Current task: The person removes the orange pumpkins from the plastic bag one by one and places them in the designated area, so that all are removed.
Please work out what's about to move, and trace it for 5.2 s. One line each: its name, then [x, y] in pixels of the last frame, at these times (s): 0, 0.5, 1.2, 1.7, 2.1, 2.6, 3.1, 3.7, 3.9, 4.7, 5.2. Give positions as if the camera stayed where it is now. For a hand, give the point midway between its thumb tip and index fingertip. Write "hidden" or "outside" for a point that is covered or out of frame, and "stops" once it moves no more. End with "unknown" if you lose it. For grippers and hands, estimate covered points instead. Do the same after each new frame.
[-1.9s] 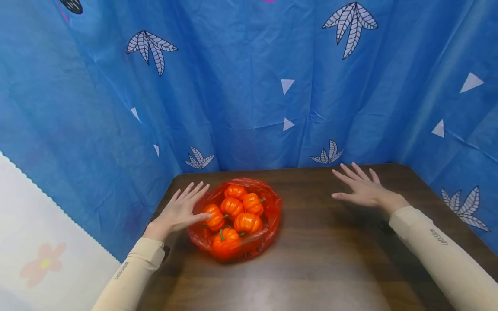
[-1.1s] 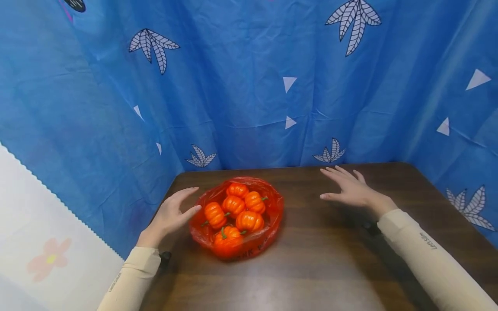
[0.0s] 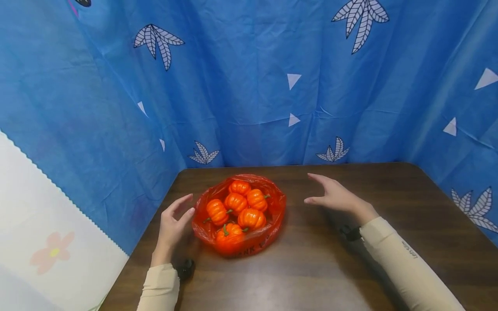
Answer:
left hand: [190, 204] [192, 210] [193, 212] [196, 216] stops
right hand: [307, 188] [296, 192] [283, 195] [271, 195] [262, 201] [259, 205] [255, 212] [252, 219] stops

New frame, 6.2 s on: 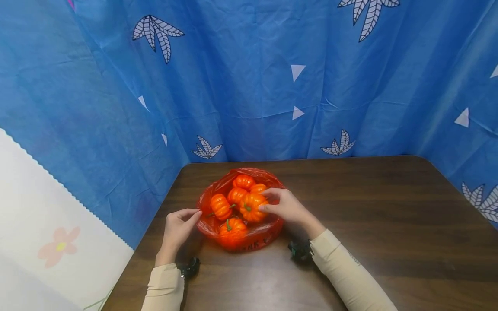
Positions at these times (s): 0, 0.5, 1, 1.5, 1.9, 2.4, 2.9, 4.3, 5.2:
small orange pumpkin: [254, 207] [259, 199] [267, 190] [282, 180] [293, 176] [301, 175] [307, 177] [314, 185] [313, 184]
right hand: [258, 203] [266, 194] [275, 185] [290, 176] [303, 172] [312, 170] [319, 172] [326, 182] [329, 178]

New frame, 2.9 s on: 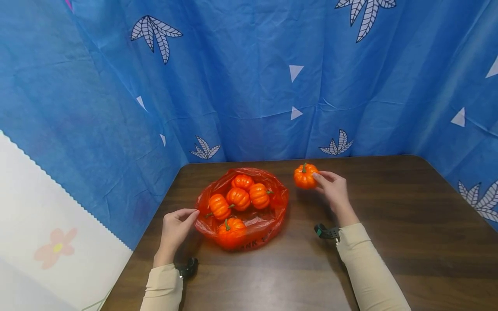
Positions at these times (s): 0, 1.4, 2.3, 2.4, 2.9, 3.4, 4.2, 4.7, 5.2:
right hand: [318, 172] [325, 181] [328, 178] [326, 175] [306, 170] [268, 191] [242, 216] [238, 222] [234, 225]

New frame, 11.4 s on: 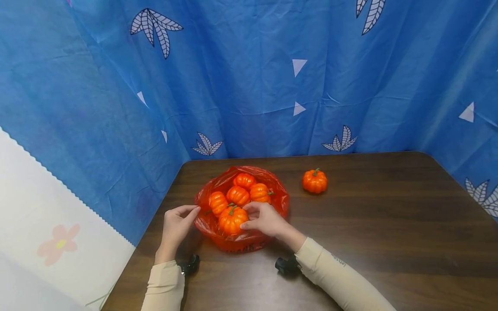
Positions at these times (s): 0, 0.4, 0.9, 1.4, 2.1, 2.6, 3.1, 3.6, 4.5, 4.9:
small orange pumpkin: [233, 221] [235, 216] [239, 210] [244, 201] [254, 191] [268, 180] [278, 174] [296, 167] [317, 165] [325, 165]
right hand: [240, 220] [242, 214] [246, 208] [252, 200] [263, 190] [277, 180] [289, 175] [306, 167] [329, 164] [337, 165]

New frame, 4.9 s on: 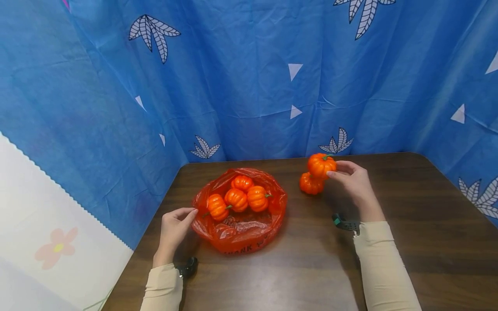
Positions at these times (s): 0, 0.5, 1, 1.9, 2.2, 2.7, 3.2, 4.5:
small orange pumpkin: [321, 167] [331, 169] [336, 172] [339, 179] [338, 180] stops
right hand: [333, 166] [343, 168] [348, 172] [351, 179] [350, 181] [350, 183] [348, 184] [342, 170]

